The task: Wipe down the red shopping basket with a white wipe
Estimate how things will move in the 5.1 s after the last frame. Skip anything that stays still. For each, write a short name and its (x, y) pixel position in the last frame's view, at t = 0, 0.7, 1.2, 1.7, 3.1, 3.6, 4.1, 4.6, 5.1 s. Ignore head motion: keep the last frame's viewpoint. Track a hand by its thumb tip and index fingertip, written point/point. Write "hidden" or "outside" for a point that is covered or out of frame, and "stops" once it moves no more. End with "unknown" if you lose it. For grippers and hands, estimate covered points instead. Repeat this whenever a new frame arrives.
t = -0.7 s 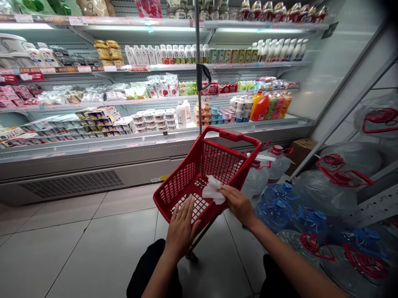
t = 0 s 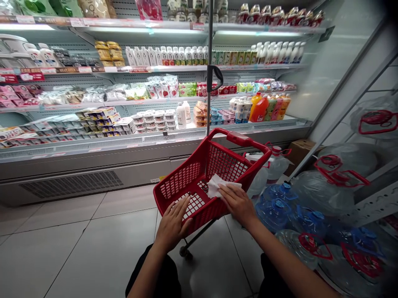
white wipe: (220, 186) (219, 186) (222, 185) (247, 168) (237, 174) (216, 188) (219, 187) (243, 167) (226, 174)
left hand: (191, 218)/(191, 198) (191, 216)/(189, 196) (196, 214)/(194, 194) (199, 214)/(198, 194) (192, 212)/(189, 192) (202, 201)/(195, 182) stops
right hand: (227, 197)/(218, 188) (230, 198)/(216, 188) (226, 201)/(214, 189) (250, 180)/(242, 169) (250, 184)/(236, 175) (226, 196)/(212, 188) (230, 196)/(216, 185) (251, 181)/(240, 167) (239, 184)/(224, 174)

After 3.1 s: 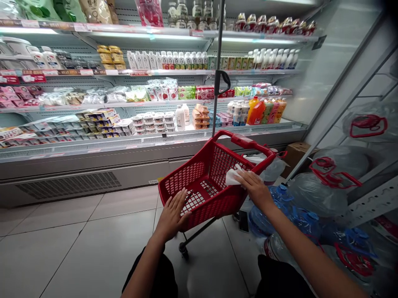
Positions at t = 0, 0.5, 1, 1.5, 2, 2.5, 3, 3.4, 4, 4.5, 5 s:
red shopping basket cart: (210, 182) (206, 182) (205, 181) (205, 180) (201, 180) (201, 179) (203, 177) (204, 177) (203, 180) (197, 177) (202, 174)
white wipe: (234, 175) (213, 189) (216, 188) (239, 169) (223, 175) (205, 191) (224, 170) (206, 199) (228, 169) (210, 185) (219, 185)
left hand: (189, 212)/(186, 192) (199, 201)/(192, 183) (197, 201)/(191, 183) (197, 201)/(191, 182) (197, 202)/(191, 184) (201, 202)/(194, 183) (200, 210)/(198, 187) (204, 208)/(197, 187) (212, 222)/(206, 197) (214, 211)/(210, 190) (198, 209)/(195, 184)
right hand: (246, 185)/(232, 176) (223, 197)/(209, 189) (227, 196)/(213, 186) (247, 182)/(236, 168) (235, 185)/(221, 175) (213, 201)/(201, 191) (235, 180)/(222, 169) (211, 208)/(198, 199) (239, 177)/(227, 167) (217, 196)/(206, 187) (228, 194)/(214, 186)

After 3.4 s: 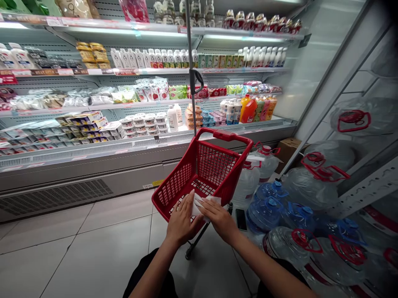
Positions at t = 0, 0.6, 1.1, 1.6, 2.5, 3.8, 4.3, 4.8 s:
red shopping basket cart: (200, 181) (199, 184) (193, 181) (197, 177) (208, 170) (202, 172) stops
white wipe: (203, 204) (224, 170) (206, 189) (216, 188) (235, 194) (241, 192) (227, 192) (234, 193)
left hand: (201, 214)/(194, 192) (210, 229)/(203, 203) (212, 216)/(207, 195) (195, 215)/(191, 189) (209, 206)/(208, 183) (213, 202)/(213, 178) (217, 204)/(215, 181) (193, 191)/(197, 174)
right hand: (208, 213)/(195, 205) (235, 179)/(224, 169) (214, 200)/(202, 191) (225, 196)/(211, 190) (245, 208)/(231, 193) (250, 206)/(236, 191) (226, 203)/(217, 188) (233, 209)/(230, 194)

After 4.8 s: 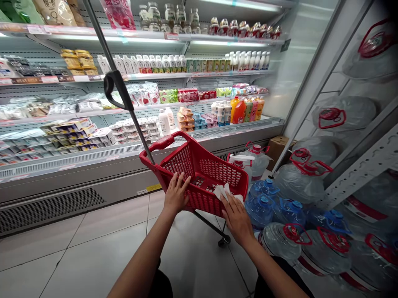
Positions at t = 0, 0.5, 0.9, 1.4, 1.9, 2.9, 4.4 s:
white wipe: (225, 194) (203, 187) (229, 193) (180, 183) (229, 193) (239, 196) (228, 213)
left hand: (186, 194)/(190, 177) (186, 198)/(192, 181) (187, 193)/(184, 176) (176, 191)/(184, 176) (184, 199)/(187, 180) (186, 198)/(188, 179) (198, 197)/(191, 181)
right hand: (225, 210)/(221, 195) (200, 207)/(197, 190) (223, 210)/(222, 193) (176, 203)/(170, 186) (228, 211)/(224, 195) (238, 208)/(232, 193) (235, 229)/(224, 216)

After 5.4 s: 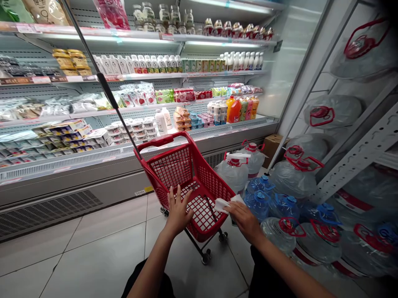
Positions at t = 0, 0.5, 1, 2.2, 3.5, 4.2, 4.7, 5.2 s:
red shopping basket cart: (185, 184) (191, 190) (196, 189) (195, 182) (194, 181) (193, 187) (192, 194) (193, 188)
white wipe: (226, 204) (208, 234) (217, 206) (218, 212) (214, 184) (210, 220) (225, 226) (214, 185)
left hand: (187, 209)/(191, 191) (181, 209)/(181, 190) (190, 210)/(186, 194) (200, 225)/(191, 195) (200, 222)/(191, 195) (198, 222)/(196, 205) (203, 225)/(195, 206) (207, 221)/(208, 202)
right hand: (233, 214)/(222, 209) (219, 242)/(206, 240) (229, 211)/(217, 210) (228, 225)/(215, 215) (221, 197)/(216, 187) (214, 240)/(204, 225) (235, 237)/(225, 226) (217, 196)/(213, 184)

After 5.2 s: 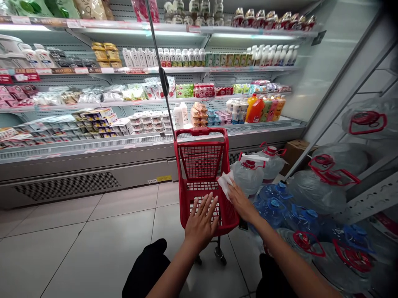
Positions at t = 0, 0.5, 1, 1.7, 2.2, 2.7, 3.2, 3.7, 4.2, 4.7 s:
red shopping basket cart: (205, 182) (205, 179) (201, 174) (195, 168) (195, 170) (192, 172) (190, 173) (183, 179) (187, 178) (188, 177)
white wipe: (226, 183) (224, 160) (215, 205) (213, 175) (217, 165) (205, 183) (195, 191) (221, 166) (220, 169) (200, 188)
left hand: (215, 216)/(219, 198) (213, 215)/(218, 196) (198, 196)/(196, 181) (200, 200)/(203, 188) (192, 204)/(197, 192) (195, 205)/(182, 186) (179, 199)/(170, 184) (175, 205)/(175, 191) (174, 209)/(186, 195) (181, 207)/(184, 189)
right hand: (228, 194)/(225, 181) (223, 168)/(222, 161) (217, 229)/(211, 210) (219, 177)/(213, 172) (222, 177)/(211, 167) (211, 191)/(197, 187) (193, 204)/(181, 198) (224, 181)/(210, 173) (226, 184)/(211, 174) (210, 201)/(193, 193)

